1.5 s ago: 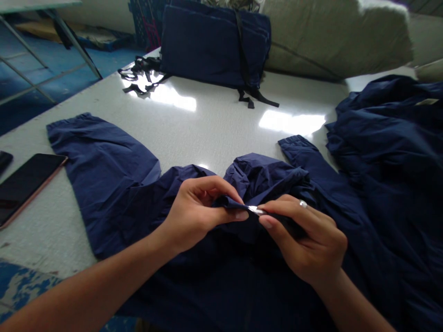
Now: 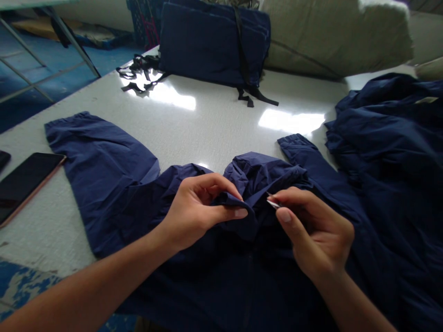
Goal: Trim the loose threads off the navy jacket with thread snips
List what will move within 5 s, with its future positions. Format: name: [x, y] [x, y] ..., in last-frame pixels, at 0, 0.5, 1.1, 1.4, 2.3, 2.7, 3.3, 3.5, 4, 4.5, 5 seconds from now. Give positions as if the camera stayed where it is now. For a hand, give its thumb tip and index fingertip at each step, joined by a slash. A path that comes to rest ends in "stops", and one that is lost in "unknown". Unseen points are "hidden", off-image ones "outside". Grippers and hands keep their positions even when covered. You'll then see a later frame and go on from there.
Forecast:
navy jacket: [237, 246] [237, 246] [237, 246] [237, 247] [237, 246] [237, 248] [242, 251] [244, 251] [246, 255] [248, 252] [238, 253]
metal thread snips: [277, 207] [268, 213] [266, 214] [266, 214] [267, 215] [288, 208] [282, 199] [300, 192] [315, 198] [293, 225] [281, 285]
left hand: [255, 218]/[241, 203] [257, 219]/[242, 206] [255, 220]/[243, 207] [254, 219]/[243, 207] [252, 219]/[242, 207] [252, 213]/[234, 199] [248, 212]/[241, 205] [248, 220]/[235, 208] [248, 241]/[228, 212] [249, 201]/[232, 201] [236, 175]/[223, 177]
right hand: [272, 206]/[271, 203] [261, 214]/[264, 208] [259, 215]/[260, 212] [260, 215]/[261, 214] [260, 214]/[260, 213] [267, 205]/[267, 191] [264, 190]/[258, 190] [281, 183]/[275, 182] [288, 190]/[294, 195] [259, 216]/[263, 222] [253, 292]/[255, 302]

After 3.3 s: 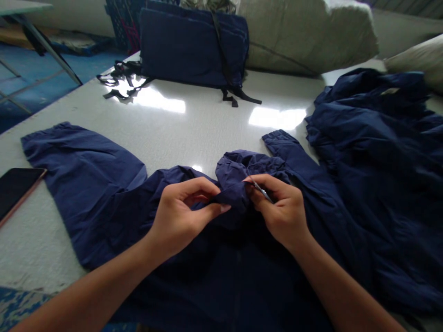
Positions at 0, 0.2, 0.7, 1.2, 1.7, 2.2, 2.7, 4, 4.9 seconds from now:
metal thread snips: [262, 192] [278, 184] [289, 188] [271, 215] [261, 271] [250, 226] [243, 221] [286, 188] [235, 233]
left hand: [231, 207]/[224, 202] [230, 215]/[219, 205] [230, 234]/[212, 209] [228, 197]/[215, 198] [214, 174]/[205, 176] [223, 189]/[208, 175] [224, 193]/[218, 200] [199, 160]/[229, 173] [230, 191]/[216, 183]
right hand: [246, 186]/[241, 186] [261, 177]/[256, 177] [266, 183]/[272, 187] [240, 210]/[245, 215] [236, 281]/[238, 289] [237, 221]/[224, 203] [240, 217]/[226, 186] [260, 182]/[260, 182] [245, 221]/[227, 210]

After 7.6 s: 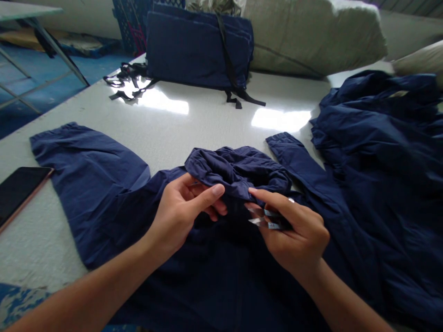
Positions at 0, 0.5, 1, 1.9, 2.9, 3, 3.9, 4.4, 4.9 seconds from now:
navy jacket: [230, 246] [228, 246] [227, 255] stops
metal thread snips: [268, 218] [284, 246] [273, 223] [260, 214] [256, 217] stops
left hand: [226, 187]/[216, 192] [242, 220]/[252, 206] [254, 228]/[254, 214] [240, 212]/[244, 212] [234, 212]/[242, 210] [234, 212]/[241, 211] [236, 214]/[242, 213] [236, 215]/[241, 213] [236, 215]/[242, 217]
right hand: [253, 205]/[248, 194] [254, 219]/[247, 210] [242, 219]/[239, 212] [249, 217]/[252, 210] [245, 216]/[251, 214] [245, 216]/[250, 214] [247, 216]/[252, 214] [246, 215]/[250, 214] [246, 217]/[249, 218]

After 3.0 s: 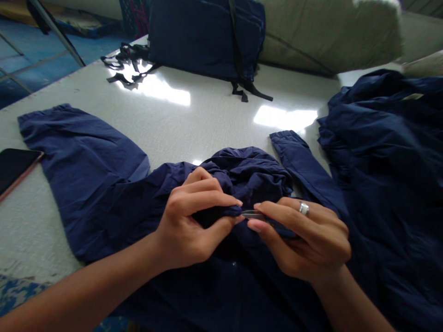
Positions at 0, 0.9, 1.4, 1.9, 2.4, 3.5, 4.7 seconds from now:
left hand: [239, 211]/[248, 210] [241, 212]/[249, 212] [241, 214]/[248, 212] [242, 214]/[249, 216] [242, 214]/[249, 216] [237, 210]/[245, 216] [233, 211]/[240, 215]

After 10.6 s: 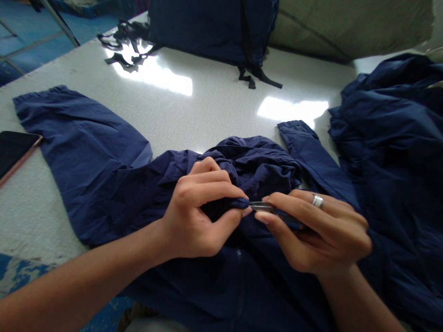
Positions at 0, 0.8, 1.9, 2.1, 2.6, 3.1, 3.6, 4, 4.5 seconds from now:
metal thread snips: [269, 208] [281, 206] [270, 213] [270, 213] [269, 213] [277, 209] [278, 209] [298, 208] [277, 212]
left hand: [247, 201]/[253, 208] [255, 196]/[241, 202] [265, 191]/[242, 217] [267, 192]/[244, 218] [266, 192]/[242, 216] [268, 189]/[244, 218] [262, 186]/[236, 212] [255, 189]/[237, 210] [249, 179]/[238, 206]
right hand: [259, 205]/[267, 207] [263, 209]/[271, 202] [258, 209]/[264, 210] [257, 209]/[265, 210] [258, 207]/[264, 212] [262, 206]/[269, 207] [260, 210]/[270, 204] [266, 218]/[271, 207] [240, 215]/[247, 216]

